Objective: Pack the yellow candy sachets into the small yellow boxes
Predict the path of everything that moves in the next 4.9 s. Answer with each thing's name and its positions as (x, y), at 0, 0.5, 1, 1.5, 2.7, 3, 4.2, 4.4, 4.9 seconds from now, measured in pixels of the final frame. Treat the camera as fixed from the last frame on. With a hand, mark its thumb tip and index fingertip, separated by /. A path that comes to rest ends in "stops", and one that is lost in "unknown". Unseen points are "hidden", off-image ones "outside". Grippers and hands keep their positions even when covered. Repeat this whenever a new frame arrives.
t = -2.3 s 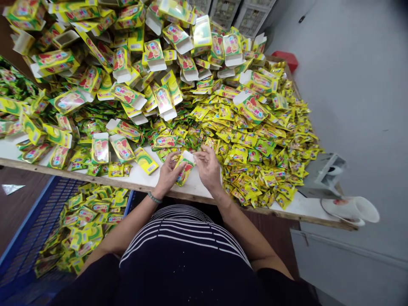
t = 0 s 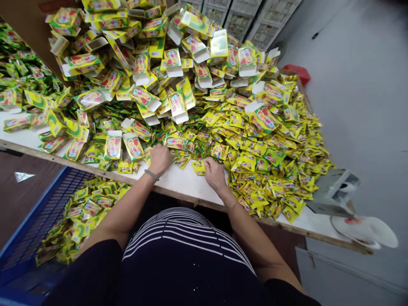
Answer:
small yellow candy box: (175, 143) (175, 143) (175, 143) (175, 143) (187, 167) (189, 173) (191, 179) stops
bunch of yellow candy sachets: (199, 167) (200, 172) (191, 169) (192, 166) (207, 165) (210, 160) (198, 166) hidden hidden
left hand: (173, 154)/(167, 153) (181, 161)/(174, 156) (191, 167)/(187, 169) (190, 166)/(186, 166) (189, 177)/(186, 160) (194, 170)/(190, 168) (197, 178)/(198, 170) (197, 176)/(197, 169) (193, 168)/(193, 163)
right hand: (205, 163)/(200, 164) (198, 166)/(200, 167) (195, 163)/(197, 167) (196, 163)/(201, 168) (203, 166)/(204, 164) (206, 162)/(205, 160) (197, 168)/(199, 172) (200, 168)/(191, 169) (194, 170)/(192, 173)

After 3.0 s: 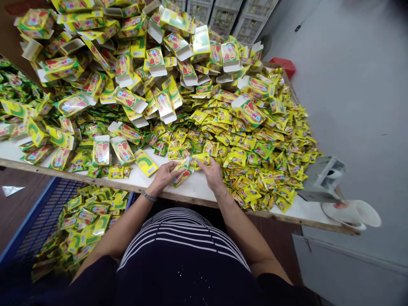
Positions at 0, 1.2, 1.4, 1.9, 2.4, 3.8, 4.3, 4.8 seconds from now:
small yellow candy box: (180, 173) (183, 179) (182, 179) (182, 178) (180, 179) (183, 179) (170, 187) hidden
bunch of yellow candy sachets: (201, 159) (190, 166) hidden hidden hidden hidden hidden hidden
left hand: (186, 170)/(182, 168) (189, 178)/(190, 170) (189, 176)/(189, 168) (185, 168)/(185, 162) (183, 169)/(181, 165) (184, 169)/(183, 163) (176, 173)/(175, 164) (158, 155)/(158, 155)
right hand: (198, 161)/(197, 158) (189, 167)/(192, 171) (191, 168)/(183, 169) (185, 170)/(184, 173) (186, 169)/(185, 162) (187, 174)/(185, 166) (177, 175)/(172, 173) (190, 158)/(181, 154)

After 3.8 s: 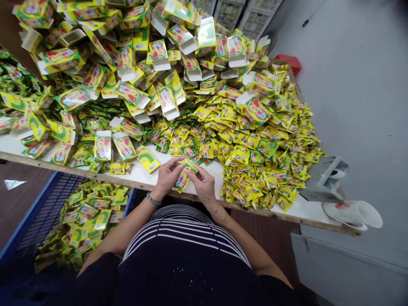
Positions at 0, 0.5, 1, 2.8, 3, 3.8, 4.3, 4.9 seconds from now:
small yellow candy box: (184, 176) (172, 183) hidden hidden hidden hidden hidden hidden
small yellow candy box: (148, 160) (148, 160) (152, 166) (170, 167) (175, 167) (179, 170) (177, 169) (178, 176)
bunch of yellow and green candy sachets: hidden hidden hidden (197, 161) (191, 154) (187, 157) hidden hidden
left hand: (186, 165)/(185, 159) (177, 170)/(176, 160) (159, 152)/(159, 151) (174, 166)/(172, 159) (179, 168)/(178, 163) (183, 167)/(181, 164) (181, 165)/(175, 155) (181, 168)/(174, 160)
right hand: (188, 171)/(187, 163) (178, 172)/(173, 169) (191, 154)/(182, 151) (194, 161)/(195, 162) (189, 156)/(190, 156) (185, 163)/(183, 164) (185, 166)/(184, 162) (180, 166)/(180, 167)

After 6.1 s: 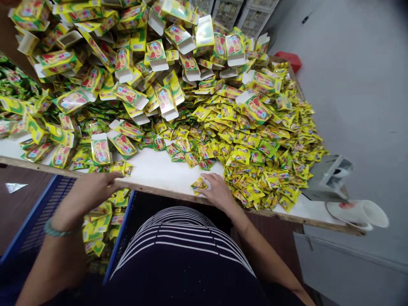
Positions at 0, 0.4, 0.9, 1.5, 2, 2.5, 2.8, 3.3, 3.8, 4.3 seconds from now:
small yellow candy box: (131, 130) (131, 130) (131, 130) (131, 130) (131, 130) (123, 131) (161, 154) (173, 159) (177, 170) (179, 180)
bunch of yellow candy sachets: hidden (188, 158) (183, 166) (187, 163) (186, 172) (198, 168) (192, 170) (182, 172) (198, 158) (192, 161)
left hand: (131, 178)/(128, 177) (179, 160)/(181, 158) (179, 163)/(174, 162) (182, 162)/(180, 163) (185, 172)/(183, 170) (134, 135)/(124, 126) (160, 152)/(164, 141) (174, 160)/(164, 160) (178, 167)/(177, 168) (187, 175)/(188, 169)
right hand: (195, 189)/(195, 179) (194, 169)/(189, 163) (187, 166)/(185, 164) (190, 165)/(191, 164) (187, 171)/(188, 171) (193, 170)/(194, 169) (187, 170)/(189, 171) (178, 174)/(178, 171) (194, 159)/(194, 158) (190, 162)/(191, 159)

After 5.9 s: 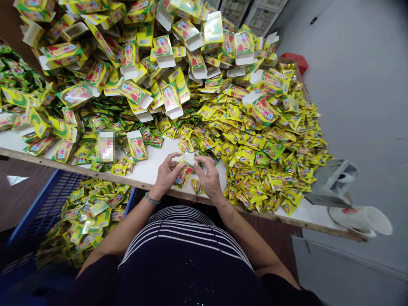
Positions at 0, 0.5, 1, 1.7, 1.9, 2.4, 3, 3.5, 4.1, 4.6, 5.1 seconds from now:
small yellow candy box: (184, 173) (181, 177) (181, 181) (166, 189) hidden hidden hidden hidden hidden hidden hidden
small yellow candy box: (137, 146) (137, 146) (137, 146) (137, 146) (137, 146) (137, 146) (137, 146) (137, 146) (145, 148) (174, 169) (177, 175)
bunch of green and yellow candy sachets: hidden hidden hidden hidden (195, 163) (195, 163) (193, 163) (185, 169) (188, 167) (191, 158) (191, 161)
left hand: (186, 166)/(181, 156) (184, 169)/(180, 160) (186, 173)/(182, 164) (170, 179)/(170, 178) (131, 190)/(129, 189) (186, 149)/(182, 142) (185, 162)/(181, 159) (187, 166)/(181, 169) (154, 152)/(137, 139) (178, 165)/(173, 163) (184, 172)/(182, 168)
right hand: (193, 165)/(190, 162) (187, 168)/(186, 159) (188, 169)/(186, 168) (183, 180)/(177, 177) (197, 170)/(194, 172) (195, 168)/(199, 161) (195, 164)/(197, 158) (186, 169)/(190, 159) (187, 167)/(189, 168) (192, 156)/(192, 156) (189, 160)/(192, 161)

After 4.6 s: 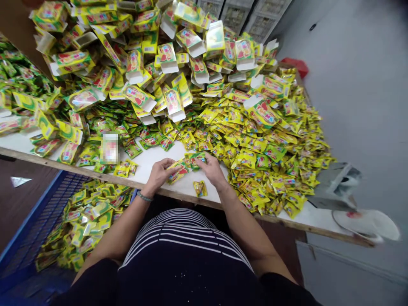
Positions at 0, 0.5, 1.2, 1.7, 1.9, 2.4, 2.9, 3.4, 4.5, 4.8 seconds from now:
small yellow candy box: (178, 171) (181, 177) (185, 180) (185, 177) (185, 180) (184, 178) (183, 182) (181, 184) hidden hidden
small clump of yellow candy sachets: (125, 169) (125, 169) (125, 169) (125, 169) (125, 169) (125, 169) (125, 169) (125, 169) (126, 169) (158, 166)
left hand: (182, 167)/(177, 165) (188, 174)/(186, 170) (194, 182)/(193, 173) (195, 180)/(195, 171) (195, 177)/(193, 168) (188, 169)/(185, 164) (187, 172)/(182, 165) (186, 172)/(184, 167) (121, 172)/(113, 173) (157, 168)/(153, 164)
right hand: (196, 158)/(196, 159) (194, 162)/(196, 163) (196, 167)/(199, 165) (198, 165)/(195, 169) (191, 169)/(189, 178) (189, 171)/(187, 166) (189, 170)/(188, 168) (191, 177)/(186, 171) (205, 169)/(192, 158) (196, 170)/(195, 166)

